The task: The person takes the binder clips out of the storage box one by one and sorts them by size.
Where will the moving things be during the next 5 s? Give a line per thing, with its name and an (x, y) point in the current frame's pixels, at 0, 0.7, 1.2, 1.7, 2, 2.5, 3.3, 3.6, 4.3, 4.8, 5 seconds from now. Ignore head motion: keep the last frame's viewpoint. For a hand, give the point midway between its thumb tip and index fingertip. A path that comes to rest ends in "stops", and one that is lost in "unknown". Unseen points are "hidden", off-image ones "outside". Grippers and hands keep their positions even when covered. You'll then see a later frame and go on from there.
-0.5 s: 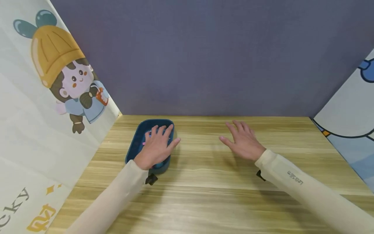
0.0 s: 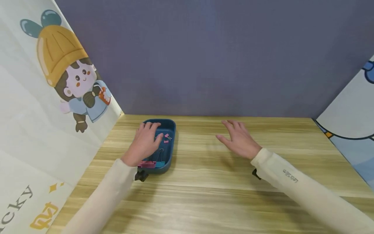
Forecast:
large pink binder clip: (150, 163) (150, 163) (150, 163) (150, 163) (150, 163) (150, 163) (146, 161) (146, 161) (149, 154) (155, 146) (163, 141)
left hand: (163, 130) (144, 131) (134, 137) (133, 141) stops
right hand: (222, 128) (204, 129) (184, 134) (164, 144) (158, 150) (156, 156) (151, 165) (151, 164) (153, 157) (160, 149) (168, 145)

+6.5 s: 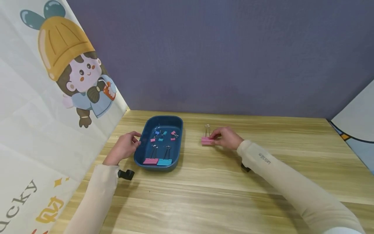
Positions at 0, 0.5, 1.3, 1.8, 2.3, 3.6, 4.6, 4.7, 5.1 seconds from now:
large pink binder clip: (207, 140) (199, 150) (199, 150) (201, 148) stops
large teal binder clip: (165, 161) (165, 161) (165, 161) (165, 161) (165, 161) (165, 161) (165, 161) (165, 161) (158, 165)
right hand: (212, 142) (206, 151) (206, 152) (206, 148) (197, 142) (169, 150) (155, 166) (157, 167) (159, 168)

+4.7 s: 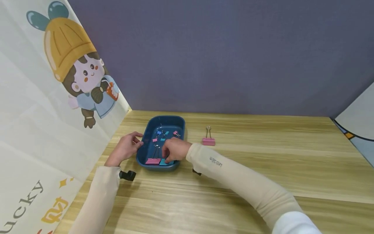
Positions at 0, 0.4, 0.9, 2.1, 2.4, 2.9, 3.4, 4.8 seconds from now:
large teal binder clip: (166, 162) (165, 162) (165, 160) (167, 149) (172, 145) (193, 134) (215, 132) (220, 142)
right hand: (165, 163) (168, 164) (168, 163) (171, 151) (177, 146) (198, 136) (221, 134) (224, 141)

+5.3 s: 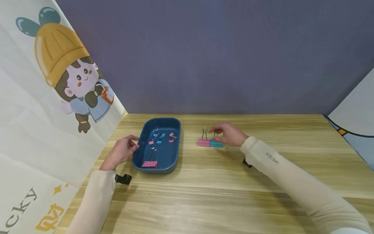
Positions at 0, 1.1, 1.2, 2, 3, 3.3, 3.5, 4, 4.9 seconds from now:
large pink binder clip: (150, 163) (150, 163) (150, 163) (150, 163) (149, 162) (152, 157) (156, 150) (171, 139) (218, 130)
right hand: (212, 137) (172, 148) (170, 149) (153, 163) (153, 163) (157, 158) (161, 152) (177, 142) (224, 134)

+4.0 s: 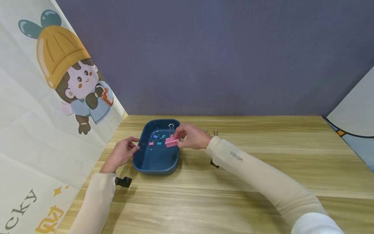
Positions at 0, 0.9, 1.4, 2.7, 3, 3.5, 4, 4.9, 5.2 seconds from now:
large pink binder clip: (172, 140) (219, 131) (233, 137) (229, 142) (226, 140) stops
right hand: (178, 144) (224, 135) (240, 140) (234, 144) (231, 139) (207, 136) (173, 138) (153, 146) (155, 147)

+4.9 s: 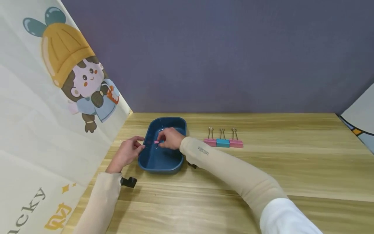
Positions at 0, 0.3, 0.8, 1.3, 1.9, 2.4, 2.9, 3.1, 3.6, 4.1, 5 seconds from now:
small teal binder clip: hidden hidden hidden hidden hidden (170, 134) (193, 135) (199, 140) (206, 160) (204, 162) (202, 162)
right hand: (159, 145) (160, 146) (164, 145) (166, 145) (165, 145) (171, 134) (195, 136) (201, 142) (207, 162) (205, 165) (194, 145)

